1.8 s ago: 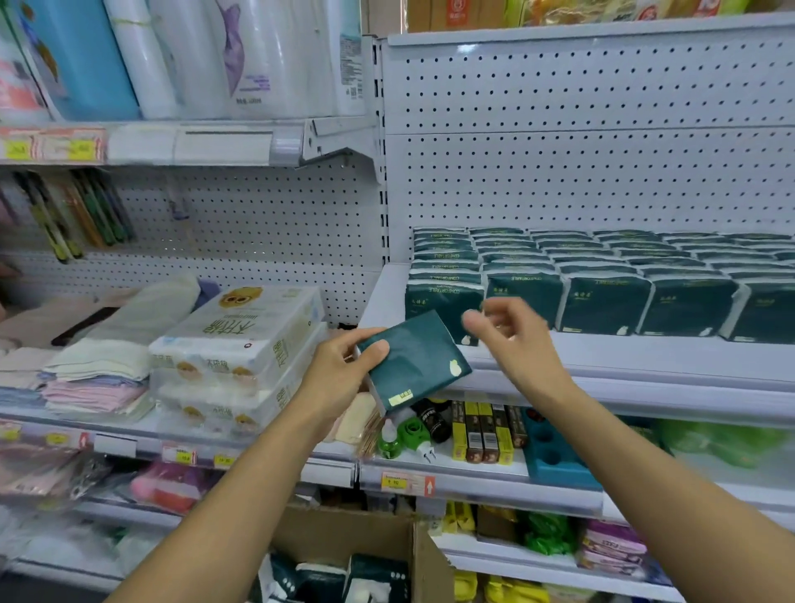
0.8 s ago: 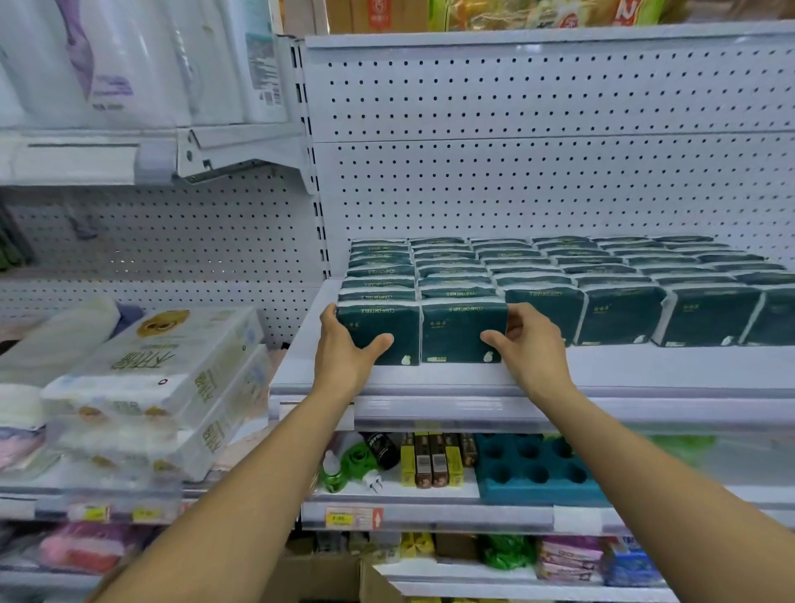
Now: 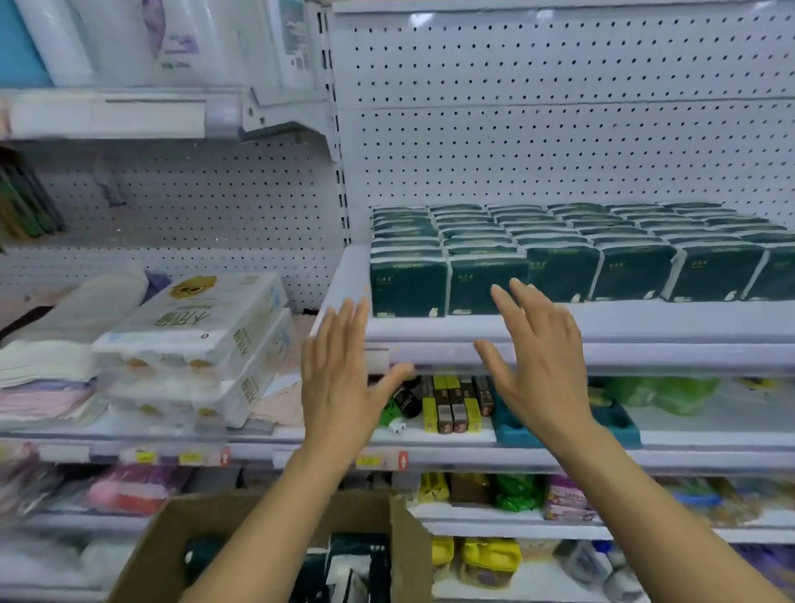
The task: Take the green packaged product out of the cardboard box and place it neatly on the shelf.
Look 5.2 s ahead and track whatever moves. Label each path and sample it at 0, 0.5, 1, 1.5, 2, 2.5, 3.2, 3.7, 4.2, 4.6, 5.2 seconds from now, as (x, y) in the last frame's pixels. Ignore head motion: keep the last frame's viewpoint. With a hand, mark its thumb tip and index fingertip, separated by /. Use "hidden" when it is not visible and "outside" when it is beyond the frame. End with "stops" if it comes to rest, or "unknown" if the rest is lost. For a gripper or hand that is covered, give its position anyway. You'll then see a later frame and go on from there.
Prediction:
dark green tissue pack: hidden hidden hidden (352, 587) (344, 588) (331, 548) (464, 407) (588, 295) (565, 287) (562, 281) (562, 281)
dark green tissue pack: hidden hidden hidden (257, 599) (239, 593) (208, 592) (382, 418) (491, 327) (525, 320) (603, 312) (684, 288)
left hand: (410, 357)/(361, 293) (241, 553)/(226, 507) outside outside/(267, 595) (238, 596)/(263, 572) (205, 566)/(203, 547) (400, 396)/(384, 385) (470, 307)/(448, 284) (494, 300)/(479, 278) (572, 294)/(562, 269) (579, 298)/(578, 234)
right hand: (482, 336)/(499, 290) (317, 559)/(321, 503) outside/(310, 590) outside/(329, 586) (342, 588)/(340, 548) (348, 542)/(355, 507) (490, 401)/(506, 418) (616, 298)/(630, 293) (600, 289)/(603, 283) (616, 311)/(608, 296) (698, 291)/(727, 298)

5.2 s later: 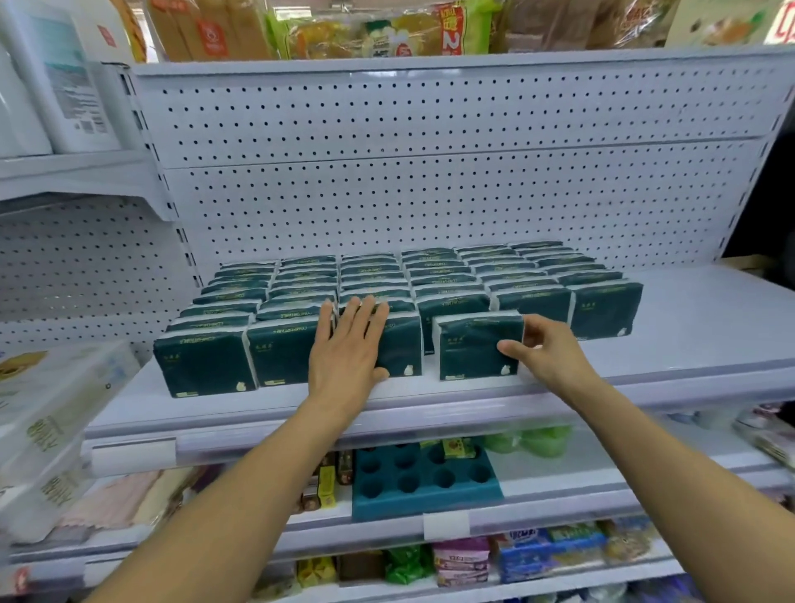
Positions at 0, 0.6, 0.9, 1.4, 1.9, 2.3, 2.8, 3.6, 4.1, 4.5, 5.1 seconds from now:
dark green tissue pack: (478, 344) (463, 337) stops
dark green tissue pack: outside outside outside outside outside outside outside outside (274, 585) (488, 393) (556, 340)
dark green tissue pack: hidden hidden hidden hidden hidden outside outside outside (192, 542) (383, 411) (467, 364)
left hand: (393, 358)/(381, 293) (391, 355)/(382, 294) (397, 356)/(384, 291) (319, 450)/(304, 393) outside outside outside outside (234, 561)/(228, 556) (398, 406)/(399, 388) (472, 358)/(431, 328)
right hand: (501, 343)/(521, 350) (481, 334)/(498, 318) (482, 338)/(508, 308) (372, 448)/(392, 396) outside outside outside outside (268, 585)/(274, 553) (507, 390)/(507, 364) (571, 336)/(565, 302)

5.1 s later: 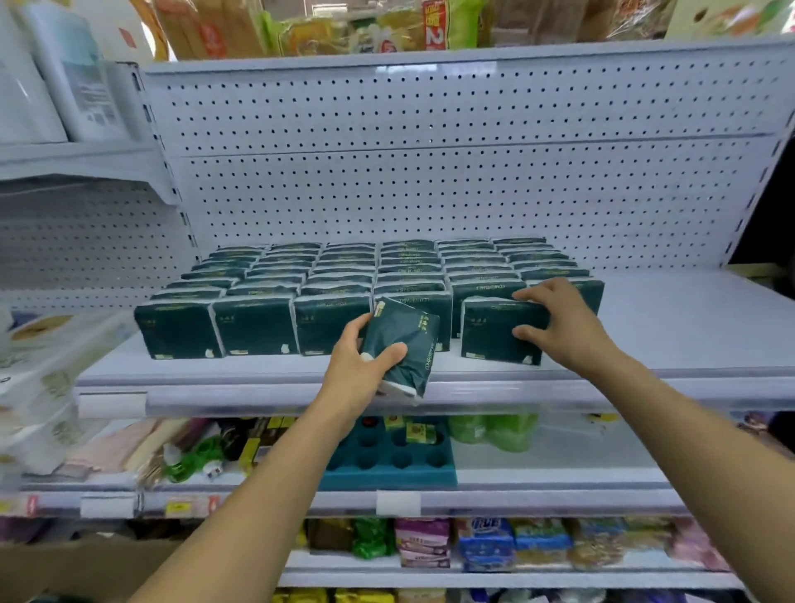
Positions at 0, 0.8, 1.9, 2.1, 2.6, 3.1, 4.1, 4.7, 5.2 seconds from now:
dark green tissue pack: (401, 346) (447, 377) (501, 397) (569, 368) (576, 323) (557, 322) (535, 324) stops
left hand: (403, 339)/(373, 310) (446, 378)/(433, 321) (480, 356)/(474, 362) (537, 327)/(535, 326) (502, 333)/(494, 272) (499, 329)/(491, 276) (236, 520)/(221, 472) outside outside
right hand: (515, 328)/(515, 295) (443, 327)/(449, 349) (523, 370)/(526, 308) (601, 349)/(604, 341) (615, 340)/(624, 342) (595, 334)/(600, 323) (278, 495)/(286, 450) outside outside

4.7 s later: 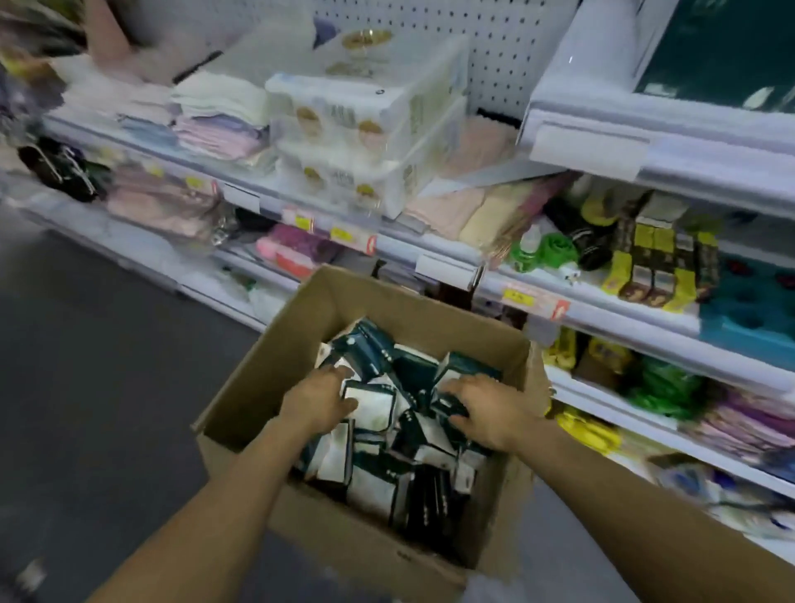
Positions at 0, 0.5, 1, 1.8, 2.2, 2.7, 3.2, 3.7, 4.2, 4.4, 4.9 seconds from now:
dark green tissue pack: (425, 438) (405, 432) (415, 385) (678, 185) outside outside outside hidden hidden hidden hidden
dark green tissue pack: (368, 407) (368, 407) (352, 404) (496, 252) (602, 214) (613, 134) (620, 142) (692, 119) outside outside outside
left hand: (355, 398)/(351, 371) (335, 440)/(348, 410) (351, 396)/(330, 387) (490, 206)/(475, 159) (679, 134)/(648, 115) (681, 61)/(657, 9) (675, 53)/(638, 22) (697, 9)/(731, 35) outside outside outside
right hand: (451, 410)/(440, 385) (432, 457)/(407, 439) (427, 380)/(436, 366) (660, 226)/(659, 185) (750, 161)/(740, 126) outside outside outside outside outside outside

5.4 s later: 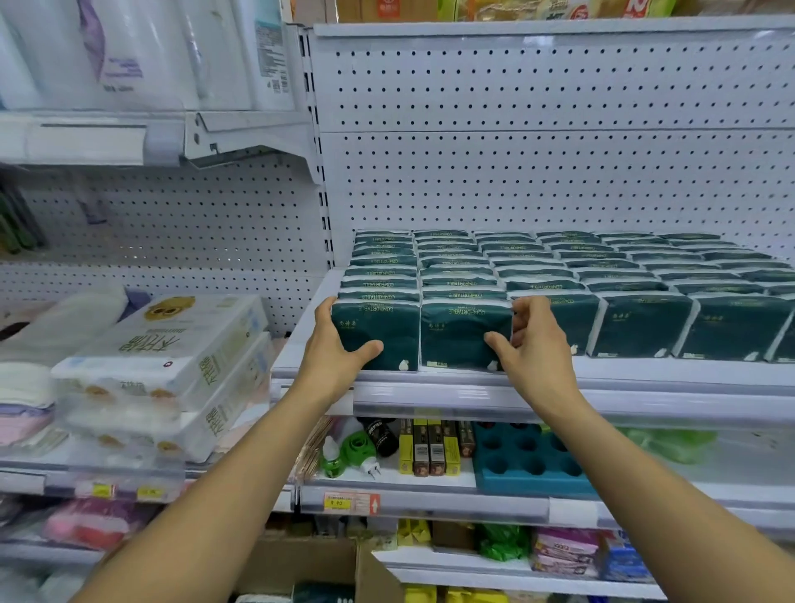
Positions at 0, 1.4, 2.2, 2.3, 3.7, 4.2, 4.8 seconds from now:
dark green tissue pack: hidden outside outside outside (608, 401) (594, 396) (558, 339)
dark green tissue pack: hidden outside outside outside (533, 439) (529, 413) (492, 396)
left hand: (380, 340)/(336, 294) outside outside outside (515, 407)/(536, 413) (560, 398)/(542, 397) (493, 389)/(445, 326)
right hand: (490, 331)/(512, 317) outside/(285, 585) outside/(285, 593) (262, 589)/(279, 591) (631, 402)/(623, 389) (621, 404)/(643, 416) (584, 349)/(607, 344)

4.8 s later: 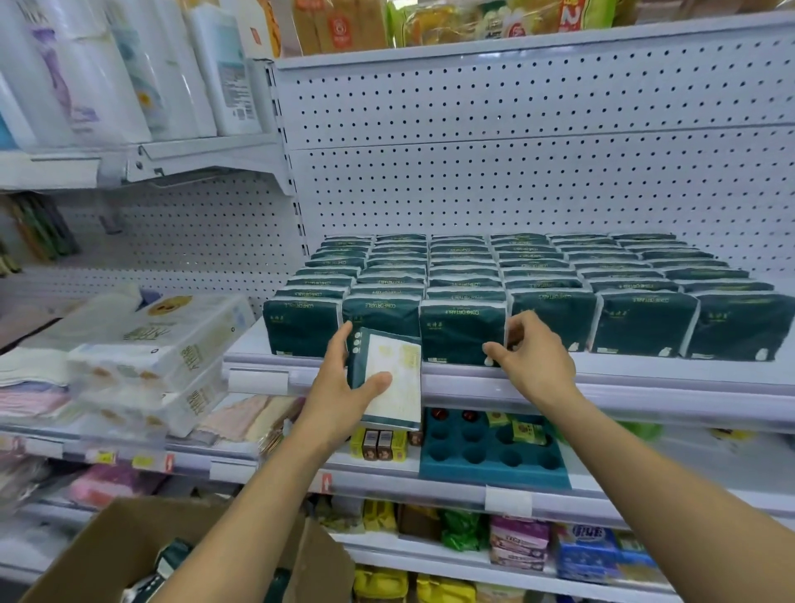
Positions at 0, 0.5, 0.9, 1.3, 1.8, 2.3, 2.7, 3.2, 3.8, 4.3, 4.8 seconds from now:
dark green tissue pack: (386, 378) (411, 364) (468, 340) (534, 347) (563, 298) (556, 335) (544, 331) (549, 333) hidden hidden hidden
left hand: (384, 371)/(349, 316) (399, 344)/(373, 313) (414, 320)/(421, 337) (489, 323)/(482, 341) (524, 315)/(517, 332) (473, 343)/(469, 279) (476, 338)/(471, 281) (484, 355)/(470, 288) (173, 584)/(167, 519) outside outside
right hand: (487, 340)/(508, 336) (429, 429)/(436, 350) (494, 337)/(493, 326) (556, 345)/(563, 326) (580, 326)/(579, 324) (577, 319)/(566, 304) (565, 341)/(565, 309) (549, 355)/(556, 306) (247, 579)/(258, 524) outside outside

